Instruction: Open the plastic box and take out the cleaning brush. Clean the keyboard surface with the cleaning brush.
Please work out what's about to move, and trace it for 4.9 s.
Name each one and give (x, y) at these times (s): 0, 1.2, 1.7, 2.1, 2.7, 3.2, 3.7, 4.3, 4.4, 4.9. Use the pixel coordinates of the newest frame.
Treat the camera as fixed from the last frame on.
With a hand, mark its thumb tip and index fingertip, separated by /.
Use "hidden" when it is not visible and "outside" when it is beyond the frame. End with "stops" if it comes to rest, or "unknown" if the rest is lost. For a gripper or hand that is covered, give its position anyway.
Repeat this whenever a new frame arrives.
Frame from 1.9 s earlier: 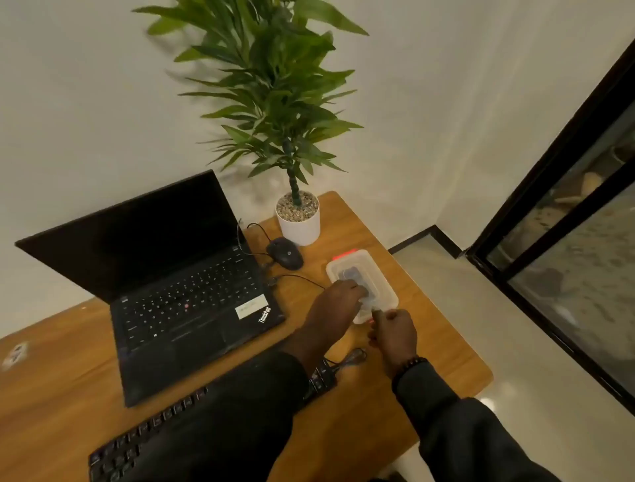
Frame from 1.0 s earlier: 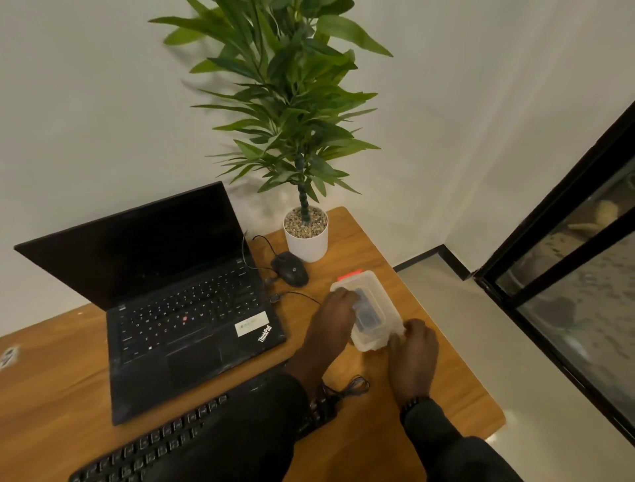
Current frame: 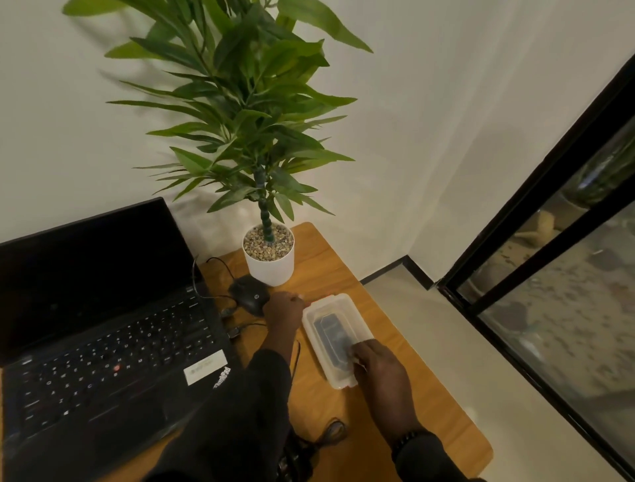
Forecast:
clear plastic lid: (340, 338) (374, 333) (426, 451) (415, 450) (403, 456) stops
black cleaning brush: (334, 340) (334, 340) (334, 340) (334, 340) (334, 340) (327, 337) (332, 307) (310, 310) (308, 311) (310, 339)
left hand: (302, 294)/(301, 304) (352, 357)/(341, 351) (373, 442)/(389, 433) (403, 474)/(390, 449) (326, 364)/(330, 361) (315, 350)/(315, 339) (305, 299)/(315, 311) (308, 257)/(312, 281) (304, 255)/(309, 281) (314, 274)/(316, 298)
right hand: (352, 367)/(345, 353) (424, 332)/(411, 336) (458, 439)/(464, 426) (449, 433)/(435, 415) (363, 341)/(358, 335) (330, 329)/(339, 324) (333, 300)/(324, 303) (307, 303)/(287, 293) (305, 307)/(287, 288) (290, 358)/(282, 330)

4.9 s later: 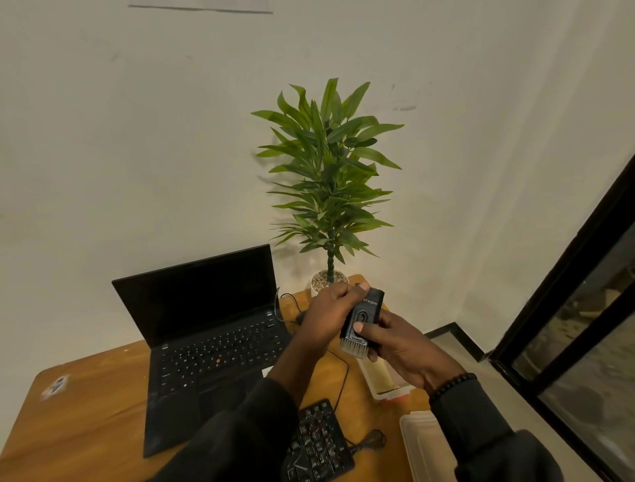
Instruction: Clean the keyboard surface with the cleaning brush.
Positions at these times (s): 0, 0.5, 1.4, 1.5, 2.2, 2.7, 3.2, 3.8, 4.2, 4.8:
black cleaning brush: (362, 319) (345, 368) (382, 457) (377, 450) (367, 465) (367, 465) (374, 472) (366, 476) (361, 481) (355, 457)
left hand: (366, 283)/(366, 302) (357, 337)/(347, 355) outside/(285, 418) outside/(286, 416) outside/(281, 415) stops
right hand: (351, 326)/(345, 317) (330, 375)/(331, 374) (366, 456)/(366, 452) (361, 450)/(361, 450) (349, 464)/(359, 465) (349, 466)/(360, 470) (354, 475)/(364, 471) (346, 475)/(355, 477) outside (338, 474)/(346, 459)

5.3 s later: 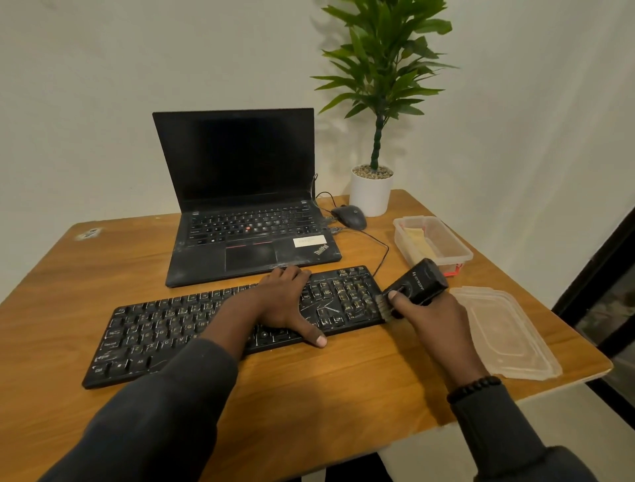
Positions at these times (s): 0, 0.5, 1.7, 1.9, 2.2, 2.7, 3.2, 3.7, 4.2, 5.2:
black cleaning brush: (413, 288) (386, 306) (399, 301) (407, 293) (387, 295) (383, 305) (382, 290) (373, 276) (372, 274) (364, 283)
right hand: (389, 292)/(400, 293) (360, 315)/(371, 319) (373, 306)/(383, 314) (383, 298)/(393, 299) (365, 299)/(375, 303) (358, 308)/(365, 316) (363, 298)/(373, 297) (356, 291)/(366, 276) (362, 295)/(363, 278) (356, 303)/(355, 284)

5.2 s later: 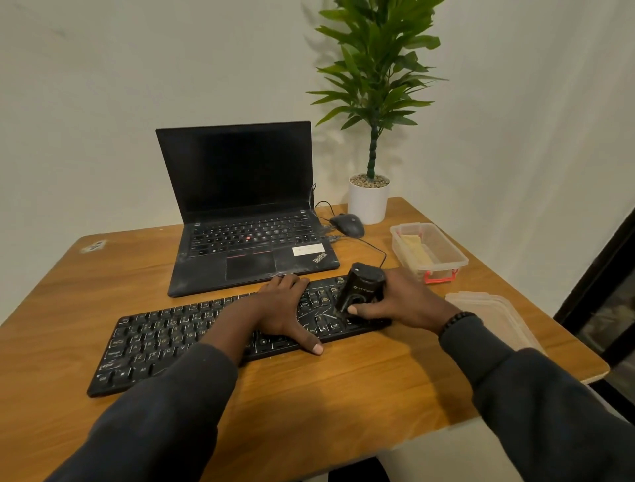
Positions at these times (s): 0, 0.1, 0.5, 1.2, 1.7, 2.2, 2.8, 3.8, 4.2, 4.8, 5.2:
black cleaning brush: (360, 289) (367, 289) (390, 284) (361, 274) (354, 280) (356, 281) (359, 269) (382, 269) (374, 279) (389, 272) (387, 273)
left hand: (319, 349)/(310, 274) (319, 348)/(310, 274) (319, 349)/(310, 275) (319, 348)/(310, 274) (319, 348)/(308, 274) (320, 349)/(310, 275) (319, 348)/(310, 274) (320, 348)/(309, 273) (344, 348)/(325, 268) (339, 342)/(324, 272) (339, 342)/(325, 272)
right hand: (352, 310)/(352, 291) (357, 309)/(356, 292) (378, 303)/(381, 285) (347, 291)/(353, 278) (339, 298)/(347, 283) (342, 301)/(348, 288) (346, 283)/(357, 274) (365, 282)/(372, 272) (356, 293)/(364, 279) (374, 285)/(381, 270) (372, 283)/(379, 269)

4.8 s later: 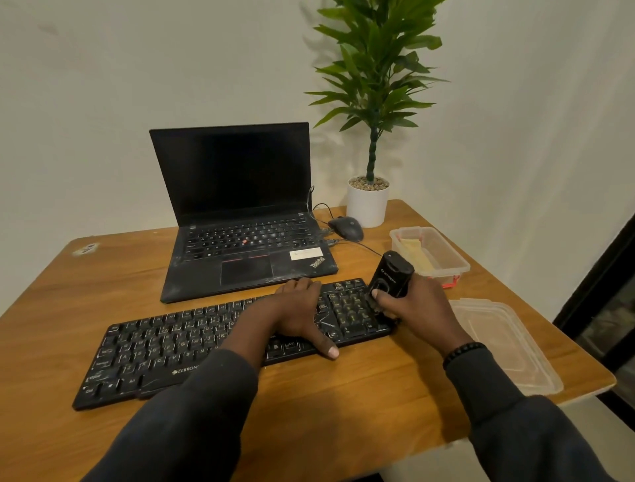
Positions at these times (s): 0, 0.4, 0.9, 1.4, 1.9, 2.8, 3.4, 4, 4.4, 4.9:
black cleaning brush: (389, 279) (387, 279) (392, 286) (369, 267) (357, 264) (365, 261) (360, 255) (345, 261) stops
right hand: (373, 292)/(380, 277) (371, 290)/(378, 275) (375, 305)/(379, 288) (357, 283)/(367, 267) (345, 277)/(354, 267) (356, 279)/(361, 263) (347, 270)/(354, 259) (331, 274)/(342, 263) (333, 268)/(345, 257) (343, 279)/(352, 266)

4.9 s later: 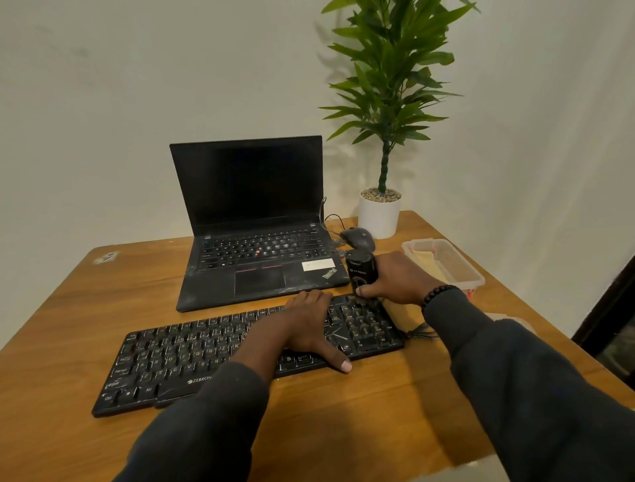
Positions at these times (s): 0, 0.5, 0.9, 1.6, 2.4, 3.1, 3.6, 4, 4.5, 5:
black cleaning brush: (362, 271) (354, 266) (365, 278) (361, 287) (353, 277) (348, 277) (389, 338) (395, 331) (386, 339) (367, 329)
left hand: (347, 367)/(334, 292) (348, 368)/(335, 292) (348, 367)/(334, 291) (334, 370)/(319, 292) (334, 371)/(321, 293) (334, 371)/(321, 293) (335, 372)/(318, 293) (313, 379)/(291, 295) (309, 379)/(293, 300) (307, 381)/(293, 301)
right hand: (355, 291)/(364, 278) (351, 284)/(351, 261) (355, 293)/(362, 278) (347, 305)/(354, 296) (339, 292)/(351, 286) (335, 292)/(347, 284) (368, 351)/(376, 340) (371, 335)/(380, 343) (361, 340)/(369, 352) (345, 337)/(357, 348)

